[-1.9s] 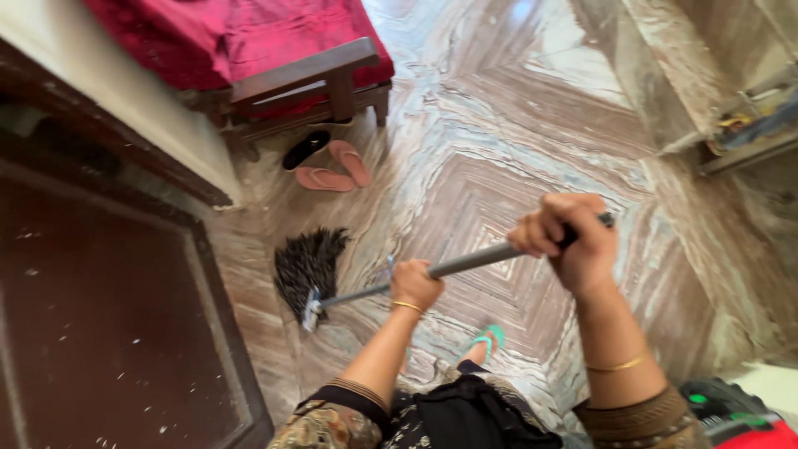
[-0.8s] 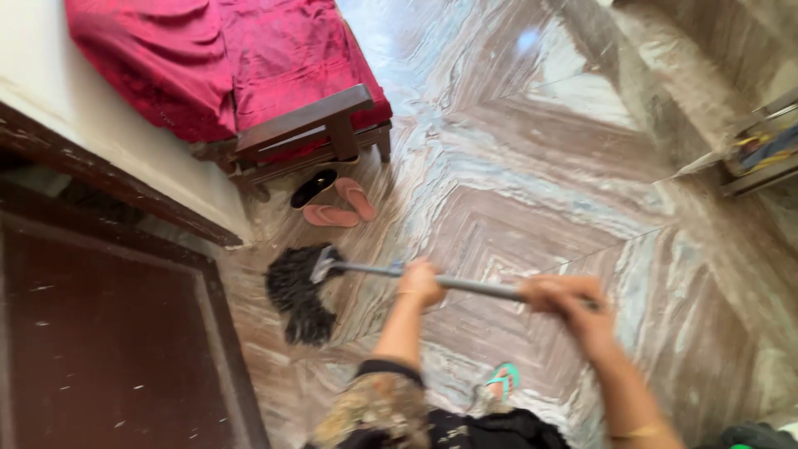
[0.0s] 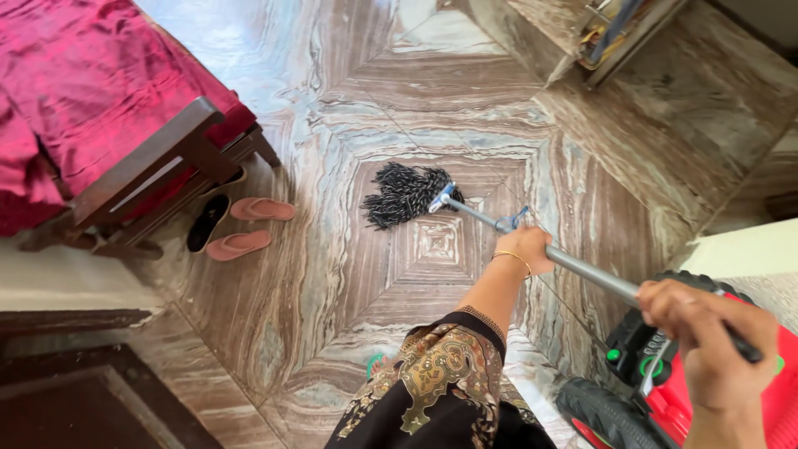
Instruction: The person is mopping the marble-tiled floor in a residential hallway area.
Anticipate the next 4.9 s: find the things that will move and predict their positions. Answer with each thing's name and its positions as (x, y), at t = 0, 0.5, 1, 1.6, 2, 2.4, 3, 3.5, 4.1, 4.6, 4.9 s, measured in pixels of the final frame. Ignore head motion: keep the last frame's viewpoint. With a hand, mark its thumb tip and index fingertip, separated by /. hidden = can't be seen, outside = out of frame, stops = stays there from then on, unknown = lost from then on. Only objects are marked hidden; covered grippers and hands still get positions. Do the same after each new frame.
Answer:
black string mop with grey handle: (493, 222) (403, 301) (259, 341) (225, 347) (294, 334) (443, 295) (437, 286) (292, 310) (405, 257) (511, 208) (522, 199)
left hand: (548, 258)/(548, 250) (486, 308)/(475, 299) (333, 334)/(330, 330) (307, 329)/(301, 329) (378, 298)/(371, 292) (524, 284)/(515, 272) (504, 287)/(493, 282) (339, 308)/(329, 299) (463, 254)/(420, 235) (528, 229)/(518, 224) (549, 211)/(545, 210)
right hand: (692, 302)/(682, 344) (676, 264)/(674, 305) (421, 323)/(416, 346) (316, 386)/(341, 394) (388, 295)/(421, 341) (662, 241)/(689, 316) (698, 241)/(679, 280) (410, 283)/(416, 300) (552, 173)/(568, 209) (652, 195)/(651, 238) (770, 134)/(736, 179)

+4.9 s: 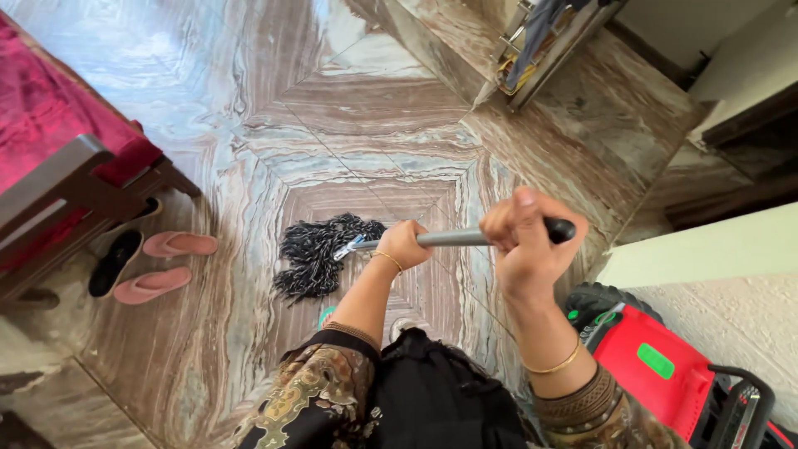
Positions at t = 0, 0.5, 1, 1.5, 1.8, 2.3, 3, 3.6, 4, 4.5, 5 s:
black string mop with grey handle: (368, 244) (248, 191) (205, 177) (296, 198) (403, 213) (422, 227) (220, 314) (257, 316) (359, 225) (508, 208) (565, 217)
left hand: (428, 245)/(425, 243) (318, 219)/(316, 210) (281, 200)/(283, 197) (363, 220)/(361, 219) (464, 241)/(461, 237) (485, 240)/(480, 237) (296, 299)/(289, 294) (320, 294)/(318, 289) (430, 244)/(425, 244) (529, 279)/(529, 276) (537, 287)/(539, 282)
right hand: (530, 192)/(518, 234) (356, 184)/(353, 215) (275, 148)/(280, 184) (397, 158)/(402, 195) (566, 174)/(561, 211) (662, 164)/(656, 198) (345, 237)/(369, 264) (355, 188)/(381, 213) (545, 173)/(549, 205) (630, 279)/(612, 300) (584, 234)/(564, 253)

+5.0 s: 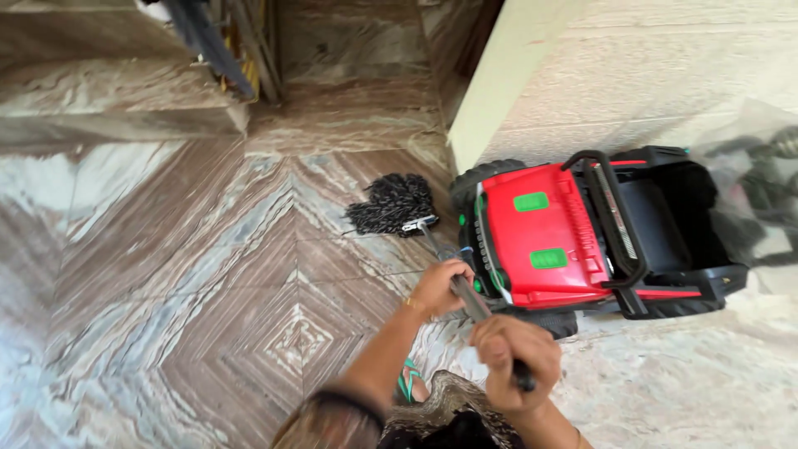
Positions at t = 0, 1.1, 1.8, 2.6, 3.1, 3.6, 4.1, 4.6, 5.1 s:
black string mop with grey handle: (438, 247) (410, 125) (420, 32) outside outside outside outside outside outside
left hand: (472, 295)/(469, 288) (441, 183)/(432, 182) (437, 100)/(429, 94) (405, 7)/outside outside outside outside outside outside
right hand: (492, 339)/(490, 351) (437, 142)/(437, 163) (437, 36)/(436, 45) outside outside outside outside outside outside

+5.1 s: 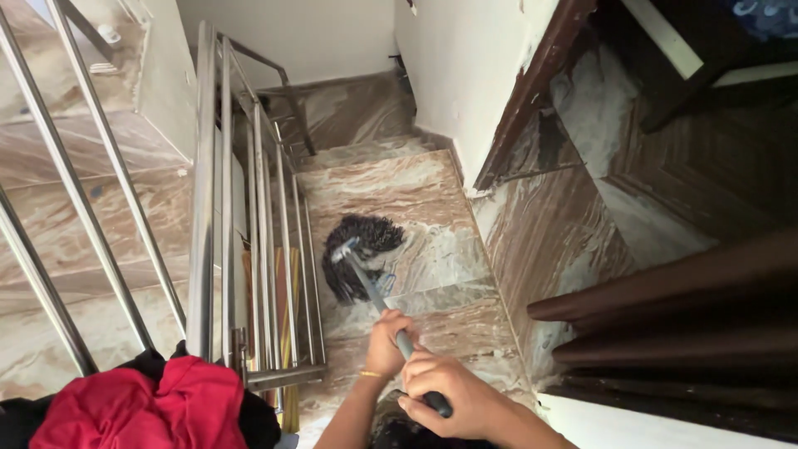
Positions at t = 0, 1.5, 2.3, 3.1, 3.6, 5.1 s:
black string mop with grey handle: (370, 289) (392, 406) outside outside (449, 310) (553, 446)
left hand: (416, 337)/(404, 338) (429, 448)/(421, 436) outside outside (460, 334)/(459, 339) (556, 441)/(570, 432)
right hand: (403, 404)/(429, 406) outside outside outside (446, 429)/(463, 446) outside

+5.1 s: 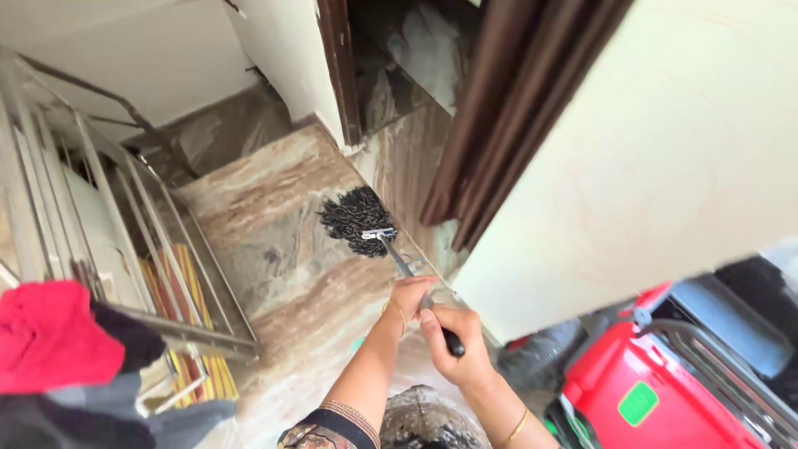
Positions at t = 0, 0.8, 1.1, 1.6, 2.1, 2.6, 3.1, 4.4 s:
black string mop with grey handle: (399, 262) outside outside outside outside outside outside outside
left hand: (428, 289)/(438, 279) outside outside outside outside outside outside outside
right hand: (425, 316)/(421, 323) outside outside outside outside outside unknown

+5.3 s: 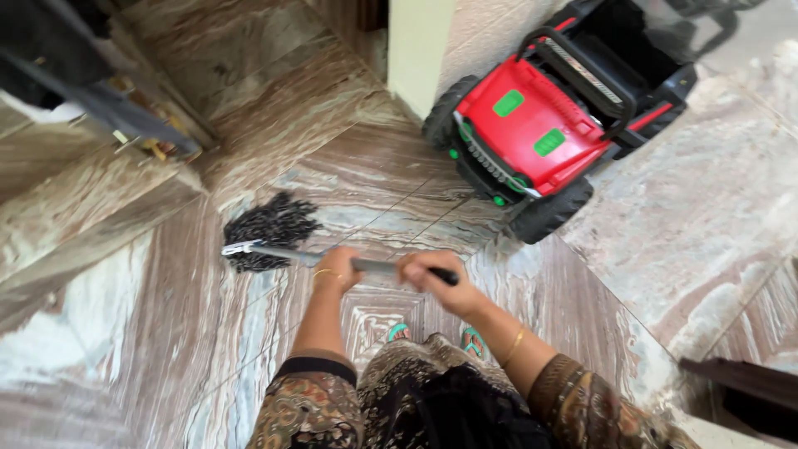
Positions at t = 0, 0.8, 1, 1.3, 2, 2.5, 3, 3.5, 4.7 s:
black string mop with grey handle: (303, 256) (368, 315) (403, 320) (443, 322) (559, 442) outside outside outside outside
left hand: (358, 269)/(357, 266) (438, 284)/(425, 284) (477, 282)/(460, 278) (482, 269)/(474, 270) (528, 341)/(525, 339) (645, 421)/(628, 418) (659, 423)/(652, 432) (783, 253)/(761, 260) (708, 343)/(699, 343)
right hand: (412, 268)/(411, 283) (524, 230)/(537, 258) (580, 225)/(594, 257) (628, 212)/(616, 243) (751, 331)/(745, 339) outside outside outside outside

